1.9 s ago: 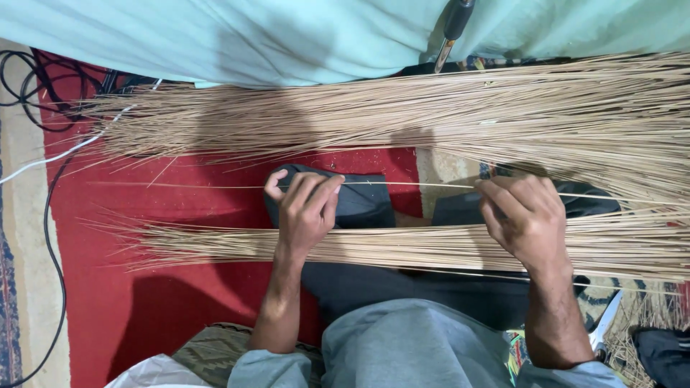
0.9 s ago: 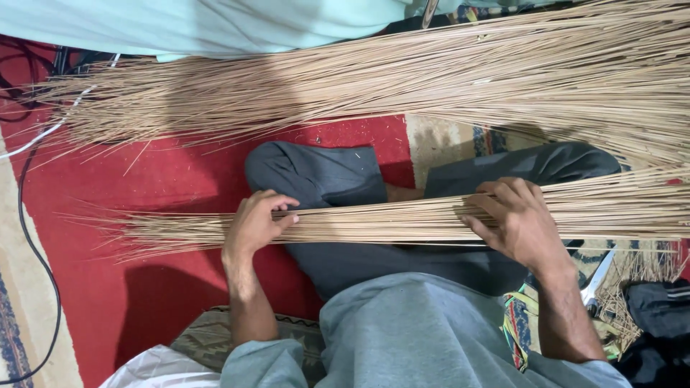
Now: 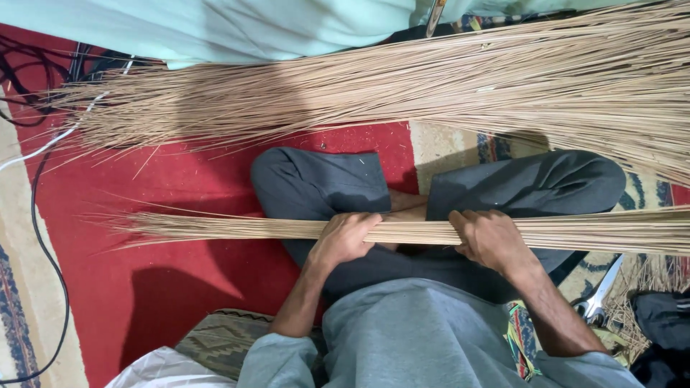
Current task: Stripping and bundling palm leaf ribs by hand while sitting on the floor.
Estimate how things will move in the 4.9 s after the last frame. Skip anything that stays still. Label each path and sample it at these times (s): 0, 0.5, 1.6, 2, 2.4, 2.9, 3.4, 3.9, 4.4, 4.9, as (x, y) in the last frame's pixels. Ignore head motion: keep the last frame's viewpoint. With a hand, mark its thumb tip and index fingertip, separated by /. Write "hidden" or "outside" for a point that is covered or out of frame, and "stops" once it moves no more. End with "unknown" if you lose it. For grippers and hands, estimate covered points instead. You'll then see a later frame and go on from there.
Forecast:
single palm leaf rib: hidden hidden hidden (403, 113) (382, 175) (358, 204) (354, 198) (345, 189) (347, 184) (345, 181)
left hand: (372, 240)/(379, 225) (384, 253)/(388, 194) (336, 116)/(336, 105) (294, 119)/(297, 109) (277, 166)/(289, 155) (335, 206)/(339, 196) (335, 202)/(342, 186) (323, 195)/(326, 178) (308, 192)/(311, 182) (317, 190)/(321, 182)
right hand: (460, 248)/(453, 221) (442, 232)/(437, 187) (423, 95)/(418, 92) (520, 97)/(514, 92) (471, 169)/(475, 151) (376, 203)/(367, 195) (384, 193)/(378, 191) (415, 183)/(409, 179) (436, 177)/(430, 175) (445, 173)/(442, 169)

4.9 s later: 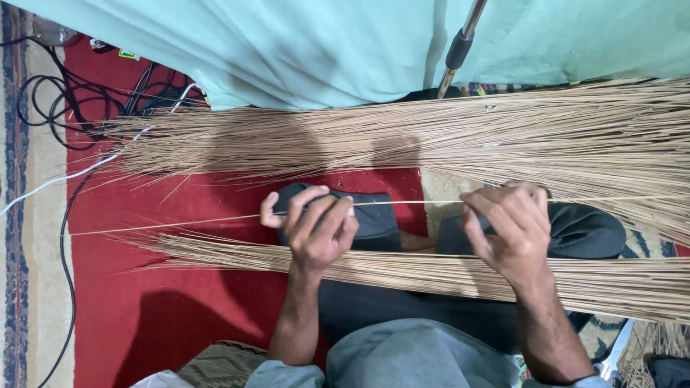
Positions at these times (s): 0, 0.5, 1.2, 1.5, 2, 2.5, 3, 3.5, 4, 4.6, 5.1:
single palm leaf rib: (377, 203) (375, 208) (360, 207) (356, 219) (355, 205) (370, 204) (395, 203) (417, 207) (425, 214) (425, 215) (427, 220)
left hand: (355, 207)/(359, 200) (393, 211)/(398, 203) (374, 208)/(377, 204) (419, 216)/(429, 209) (379, 206)/(381, 200) (387, 208)/(387, 197) (395, 208)/(398, 194) (406, 211)/(407, 197) (415, 214)/(419, 207) (407, 215)/(410, 208) (401, 219)/(405, 215)
right hand: (467, 203)/(465, 199) (450, 210)/(446, 205) (470, 205)/(464, 201) (435, 219)/(431, 214) (500, 201)/(492, 196) (486, 205)/(482, 201) (469, 208)/(466, 203) (457, 215)/(454, 211) (444, 218)/(443, 216) (446, 220)/(444, 218) (440, 223)/(438, 222)

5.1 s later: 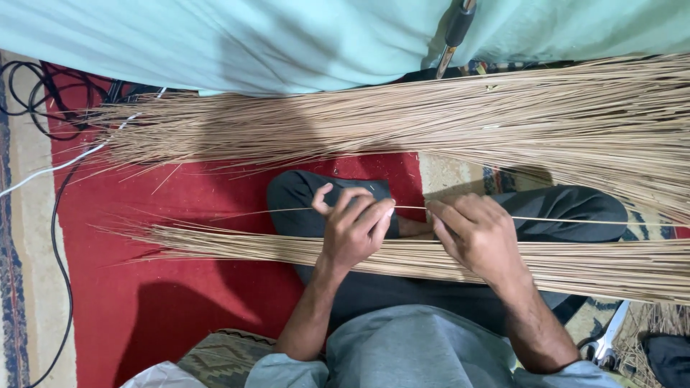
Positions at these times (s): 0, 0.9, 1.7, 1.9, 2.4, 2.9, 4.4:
single palm leaf rib: (420, 208) (420, 201) (414, 229) (413, 230) hidden hidden hidden
left hand: (394, 209)/(398, 204) (244, 207)/(246, 202) (243, 234)/(243, 231) (251, 236)/(252, 228) (336, 233)/(339, 228) (360, 188)/(361, 184) (236, 151)/(242, 135)
right hand: (434, 210)/(432, 209) (551, 223)/(545, 209) (547, 248)/(533, 232) (547, 250)/(533, 233) (503, 250)/(494, 246) (440, 164)/(441, 161) (579, 160)/(573, 159)

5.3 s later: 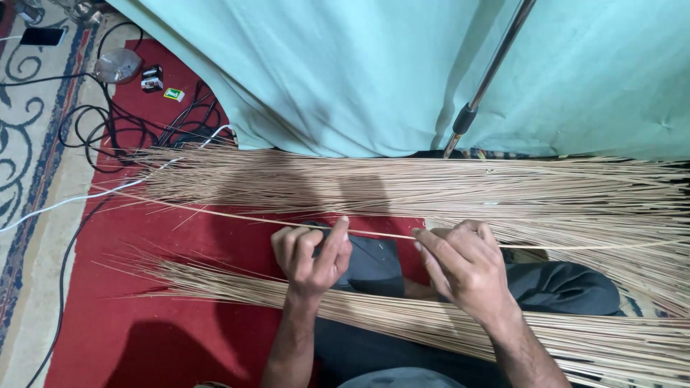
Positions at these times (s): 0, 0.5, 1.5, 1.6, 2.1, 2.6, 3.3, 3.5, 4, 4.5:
single palm leaf rib: (394, 235) (398, 241) (402, 226) (402, 227) (404, 232) (391, 233) (370, 230) (370, 235) (369, 232) (383, 228)
left hand: (333, 230)/(347, 217) (376, 244)/(378, 230) (349, 227)/(349, 217) (364, 228)/(362, 216) (365, 231)/(365, 222) (388, 235)/(386, 227) (383, 229)/(395, 227) (414, 236)/(418, 224) (401, 234)/(398, 221) (384, 228)/(390, 224)
right hand: (423, 246)/(421, 231) (423, 243)/(417, 242) (473, 233)/(469, 231) (467, 234)/(464, 234) (470, 238)/(467, 236) (462, 237)/(460, 234) (468, 231)/(466, 227) (452, 238)/(449, 234) (463, 233)/(457, 233) (499, 230)/(497, 226)

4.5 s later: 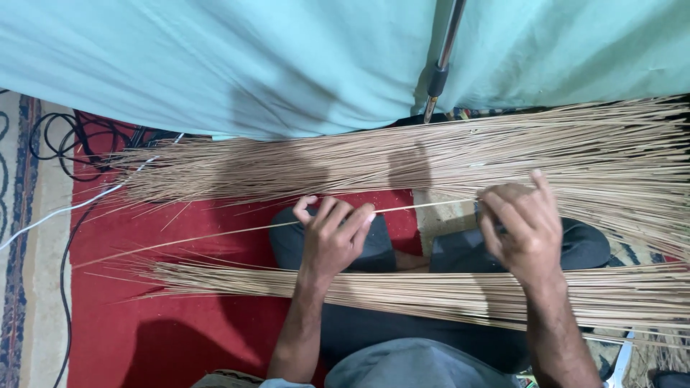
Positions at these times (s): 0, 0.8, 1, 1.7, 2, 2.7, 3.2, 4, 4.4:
single palm leaf rib: (367, 212) (400, 214) (400, 205) (401, 204) (405, 215) (400, 212) (394, 210) (397, 239) (397, 261)
left hand: (367, 212)/(372, 207) (394, 214)/(401, 210) (371, 209)/(374, 199) (372, 207)/(376, 201) (400, 213)/(406, 210) (382, 214)/(391, 205) (358, 210)/(369, 205) (240, 248)/(243, 240) (253, 262)/(253, 256)
right hand: (485, 203)/(483, 198) (448, 215)/(445, 212) (485, 205)/(484, 203) (484, 202)/(482, 200) (438, 218)/(432, 215) (436, 214)/(433, 213) (429, 210)/(425, 209) (518, 251)/(514, 242) (563, 280)/(557, 271)

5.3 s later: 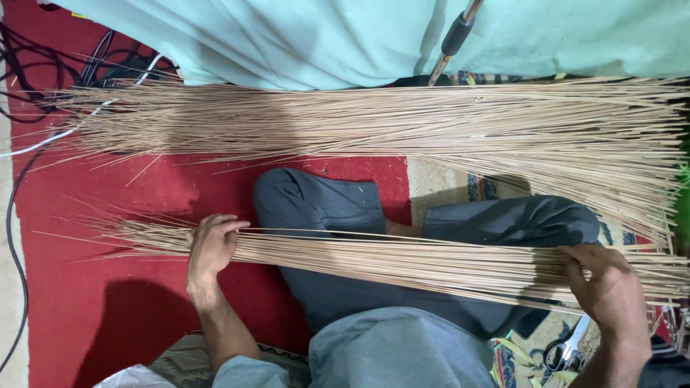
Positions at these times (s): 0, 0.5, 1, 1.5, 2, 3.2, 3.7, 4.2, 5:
single palm leaf rib: (383, 235) (368, 229) stops
single palm leaf rib: hidden hidden hidden hidden hidden (365, 91) (405, 136) (410, 177) (404, 186)
left hand: (233, 237)/(246, 226) (355, 147)/(358, 142) (347, 147)/(348, 144) (340, 143)/(341, 134) (339, 144)/(339, 122) (340, 106)/(347, 86) (238, 154)/(247, 139) (280, 172)/(291, 167) (356, 183)/(362, 180)
right hand: (575, 261)/(566, 247) (426, 142)/(424, 131) (415, 134)/(412, 130) (422, 127)/(423, 127) (434, 114)/(435, 111) (397, 95)/(385, 91) (505, 128)/(495, 126) (414, 176)/(407, 171) (395, 193)/(389, 179)

